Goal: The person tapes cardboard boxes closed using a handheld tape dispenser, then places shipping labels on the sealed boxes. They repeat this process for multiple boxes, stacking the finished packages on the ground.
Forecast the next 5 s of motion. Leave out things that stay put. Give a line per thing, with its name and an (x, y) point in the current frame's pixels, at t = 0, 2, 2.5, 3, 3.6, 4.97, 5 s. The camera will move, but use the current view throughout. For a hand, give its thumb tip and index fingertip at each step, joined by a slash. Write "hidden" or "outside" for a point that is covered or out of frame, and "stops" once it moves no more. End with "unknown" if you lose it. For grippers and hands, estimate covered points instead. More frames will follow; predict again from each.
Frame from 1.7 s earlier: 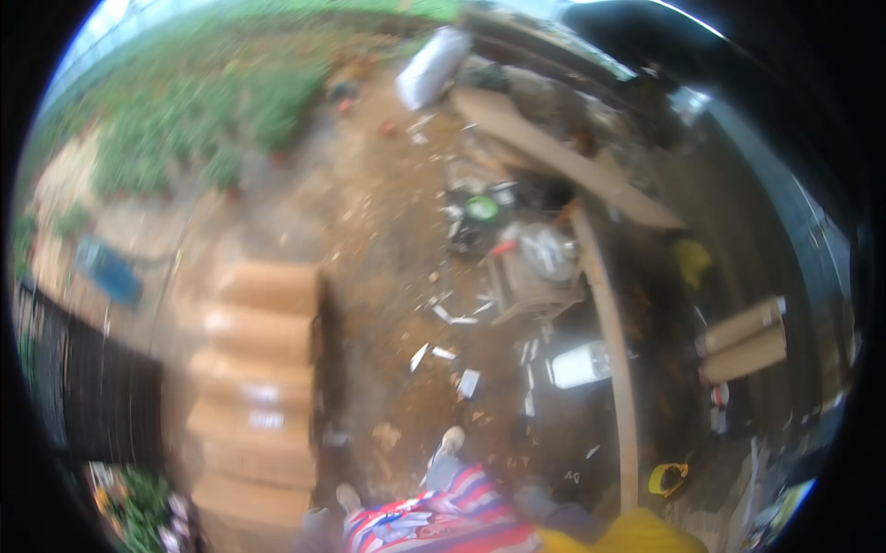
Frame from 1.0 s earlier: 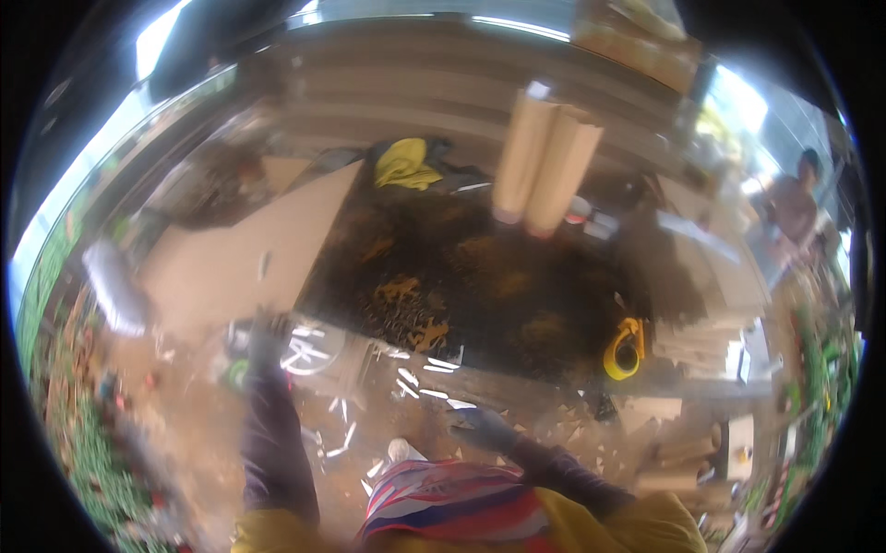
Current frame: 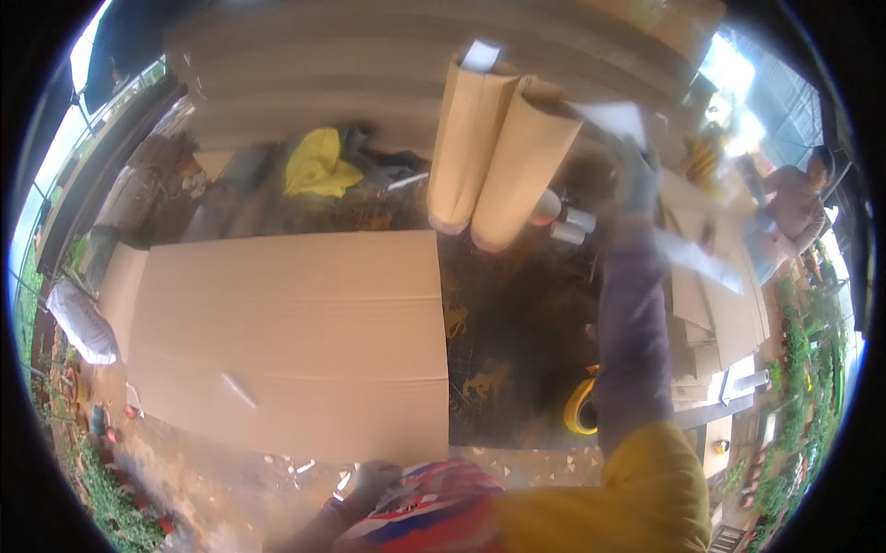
large cardboard sheet: (291, 346) (353, 343) stops
potted plant in cardboard sleeve: (523, 166) (420, 356) (416, 350) (406, 365) (466, 366) (445, 369) (445, 369)
white shipping label: (609, 120) (580, 335) stops
left hand: (402, 477)/(392, 463) (305, 356)/(299, 336) (312, 368)/(294, 351) (315, 357)/(293, 337) (338, 363)/(326, 355) (318, 414)/(321, 393) (320, 423)/(327, 407)
right hand: (622, 156)/(624, 148) (373, 409)/(370, 399) (519, 320)/(507, 322) (498, 451)/(495, 447) (542, 402)/(545, 394) (630, 392)/(627, 388) (625, 397)/(622, 392)

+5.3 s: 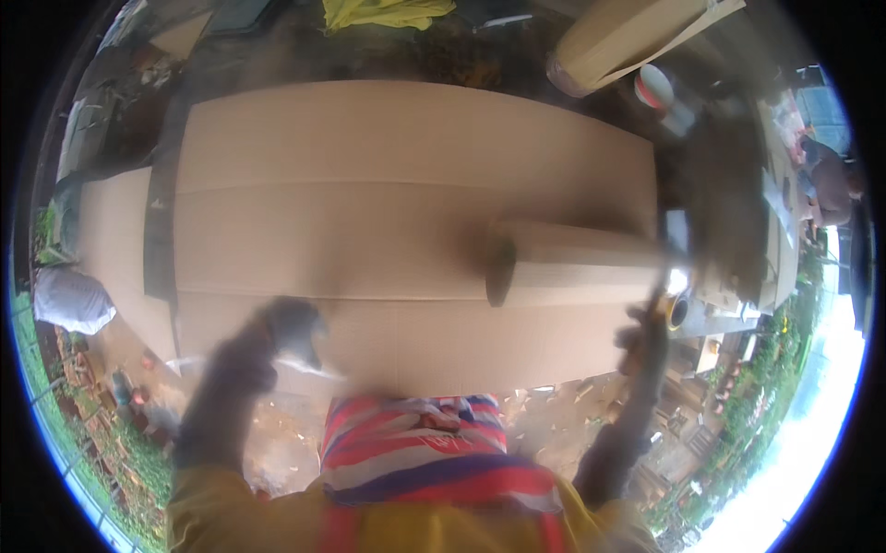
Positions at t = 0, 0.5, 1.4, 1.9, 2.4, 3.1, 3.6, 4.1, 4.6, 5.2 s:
large cardboard sheet: (415, 235) (410, 241) (415, 247) (426, 247) (536, 270) (528, 236) (536, 233) (558, 178) (586, 193) (581, 198)
cardboard offcut: hidden hidden hidden hidden (306, 260) (271, 229) stops
potted plant in cardboard sleeve: (581, 265) (581, 265) (581, 265) (581, 265) (581, 265) (581, 265) (596, 263) (591, 258) (589, 256) (601, 259)
orange utility knife: (645, 325) (488, 135) (470, 102) (472, 292) (536, 468) (696, 305) (703, 304) stops
left hand: (335, 341)/(338, 314) (424, 118)/(416, 79) (459, 109)/(448, 91) (464, 80)/(459, 70) (413, 65)/(420, 40) (548, 401)/(569, 368) (581, 361)/(593, 334) (624, 318)/(619, 296) (632, 325)/(628, 308) (631, 328)/(634, 293)
right hand: (652, 316)/(647, 299) (498, 172)/(499, 134) (475, 116)/(473, 94) (478, 331)/(481, 292) (518, 489)/(532, 479) (680, 313)/(690, 298) (645, 254)/(643, 229) (646, 246)/(649, 221) (639, 285)/(634, 227) (655, 296)/(654, 231)

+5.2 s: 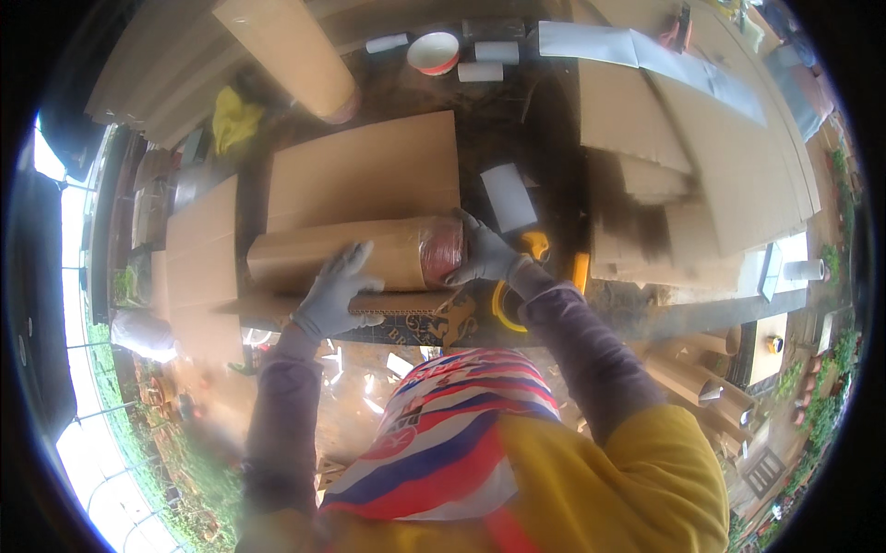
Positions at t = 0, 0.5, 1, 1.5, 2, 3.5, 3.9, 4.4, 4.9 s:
large cardboard sheet: (360, 205) (362, 197) (357, 198) (361, 197) (351, 203) (348, 190) (343, 194) (311, 206) (311, 206)
potted plant in cardboard sleeve: (357, 254) (362, 252) (347, 249) (351, 243) (332, 257) (330, 232) (320, 245) (222, 261) (222, 261)
yellow tape dispenser: (518, 286) (518, 286) (484, 189) (555, 269) (461, 327) (529, 295) stops
long white paper strip: (653, 58) (653, 58) (653, 58) (653, 58) (653, 58) (657, 73) (649, 69) (433, 207) (456, 179)
small printed paper slip: hidden hidden hidden hidden hidden hidden hidden (386, 250) (464, 289)
left hand: (379, 321)/(377, 282) (397, 299)/(391, 229) (401, 299)/(394, 236) (403, 284)/(393, 237) (412, 273)/(399, 228) (409, 294)/(395, 236) (404, 284)/(400, 234) (368, 229)/(387, 217) (402, 237)/(409, 242)
right hand: (449, 285)/(456, 206) (499, 311)/(503, 280) (511, 158)/(504, 154) (592, 240)/(584, 230) (472, 339)/(481, 321) (741, 111)/(751, 130) (729, 84)/(744, 96) (356, 285)/(355, 272) (429, 233)/(419, 214)

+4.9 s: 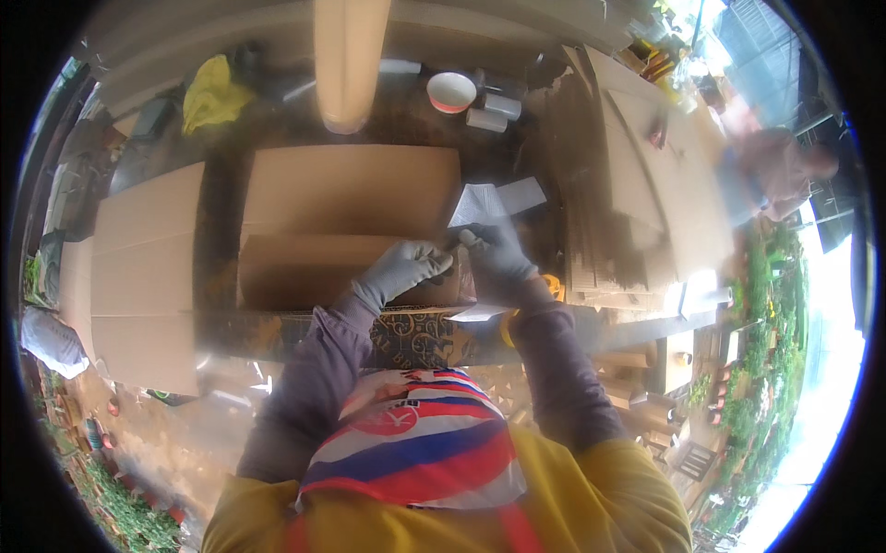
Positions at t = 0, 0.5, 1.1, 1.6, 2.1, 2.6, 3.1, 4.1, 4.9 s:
large cardboard sheet: (349, 218) (349, 218) (349, 218) (349, 218) (349, 218) (356, 220) (345, 231) (342, 270) (347, 269)
potted plant in cardboard sleeve: (346, 271) (346, 271) (346, 271) (346, 271) (346, 271) (370, 258) (359, 243) (301, 246) (286, 248)
yellow tape dispenser: (533, 307) (533, 307) (533, 307) (533, 307) (533, 307) (533, 307) (533, 307) (533, 307) (562, 305)
long white paper strip: (475, 214) (481, 210) (503, 243) (540, 220) (591, 161) (598, 153) stops
small printed paper slip: (478, 312) (473, 313) (476, 294) (401, 204) (389, 182) (389, 182) (389, 182) hidden hidden
left hand: (448, 261)/(445, 267) (454, 285)/(462, 250) (483, 291)/(496, 245) (403, 191)/(390, 187) (476, 251)/(461, 185) (416, 333)/(420, 286) (414, 321)/(396, 286) (426, 265)/(418, 235) (438, 261)/(440, 231)
right hand: (458, 260)/(447, 242) (492, 275)/(468, 254) (525, 282)/(520, 270) (580, 168)/(572, 160) (640, 145)/(641, 133) (670, 194)/(686, 181) (421, 151)/(427, 142) (457, 260)/(467, 236) (562, 311)/(578, 289)

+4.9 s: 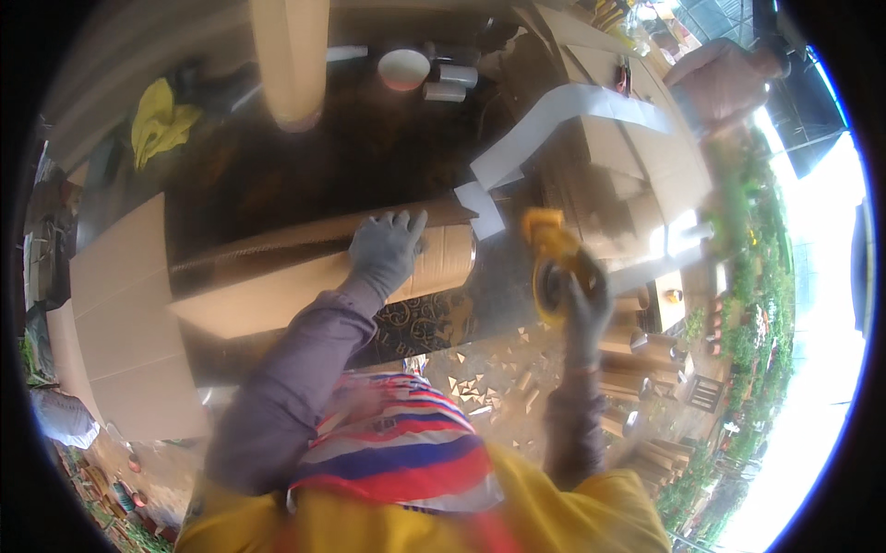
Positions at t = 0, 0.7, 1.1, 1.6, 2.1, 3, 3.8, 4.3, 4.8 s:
large cardboard sheet: (332, 270) (325, 279) (350, 276) (355, 277) (380, 279) (402, 269) (346, 309) (330, 316) (328, 302)
white shipping label: (480, 210) (480, 210) (480, 210) (480, 210) (480, 210) (480, 210) (480, 210) (480, 210) (507, 202)
yellow tape dispenser: (556, 265) (459, 308) (454, 180) (454, 319) (447, 235) (431, 315) (413, 172) (410, 193) (410, 193)
left hand: (423, 243)/(419, 212) (430, 240)/(421, 228) (403, 250)/(394, 243) (399, 252)/(392, 247) (403, 268)/(396, 263) (367, 292)/(347, 282) (204, 332)/(207, 313) (376, 315)/(350, 244) (364, 319)/(347, 265)
right hand: (558, 271)/(570, 247) (467, 288)/(475, 286) (468, 168)/(462, 156) (450, 294)/(458, 289) (449, 217)/(440, 209) (397, 284)/(395, 274) (427, 203)/(418, 188) (402, 259)/(402, 255) (507, 210)/(511, 200)

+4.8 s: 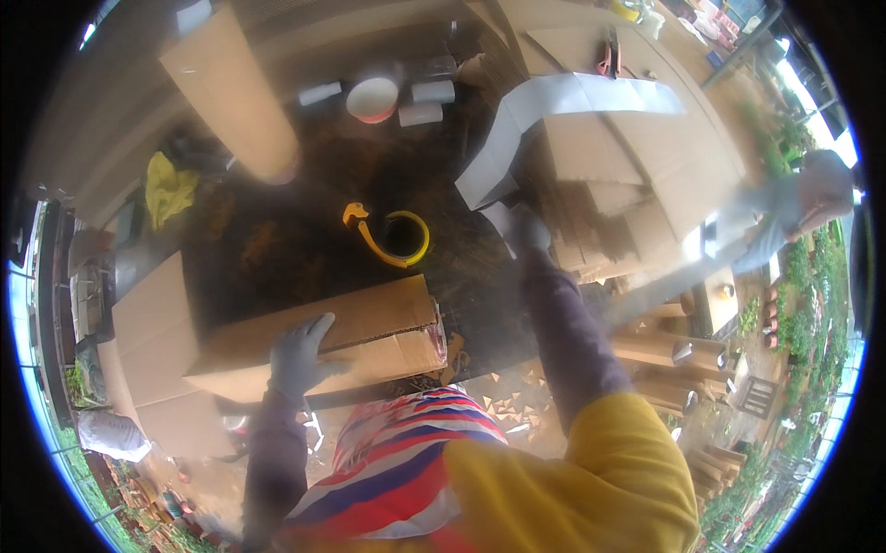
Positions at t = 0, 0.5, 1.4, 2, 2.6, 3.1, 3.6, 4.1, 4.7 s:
white shipping label: (500, 225) (370, 278) (364, 310) (286, 355) (277, 345) (349, 377) (366, 369) (257, 295) (300, 329)
label backing paper: hidden hidden hidden hidden hidden hidden (319, 304) (139, 426) hidden
left hand: (344, 365)/(324, 316) (381, 317)/(384, 308) (340, 352)/(348, 350) (336, 361)/(341, 353) (330, 360)/(328, 352) (338, 356)/(333, 356) (274, 318)/(273, 312) (152, 459)/(133, 453) (314, 381)/(311, 329)
right hand: (510, 230)/(514, 218) (428, 302)/(423, 298) (401, 331)/(400, 330) (357, 369)/(350, 352) (337, 363)/(335, 353) (386, 390)/(385, 386) (419, 352)/(418, 347) (324, 278)/(323, 271) (344, 330)/(344, 302)

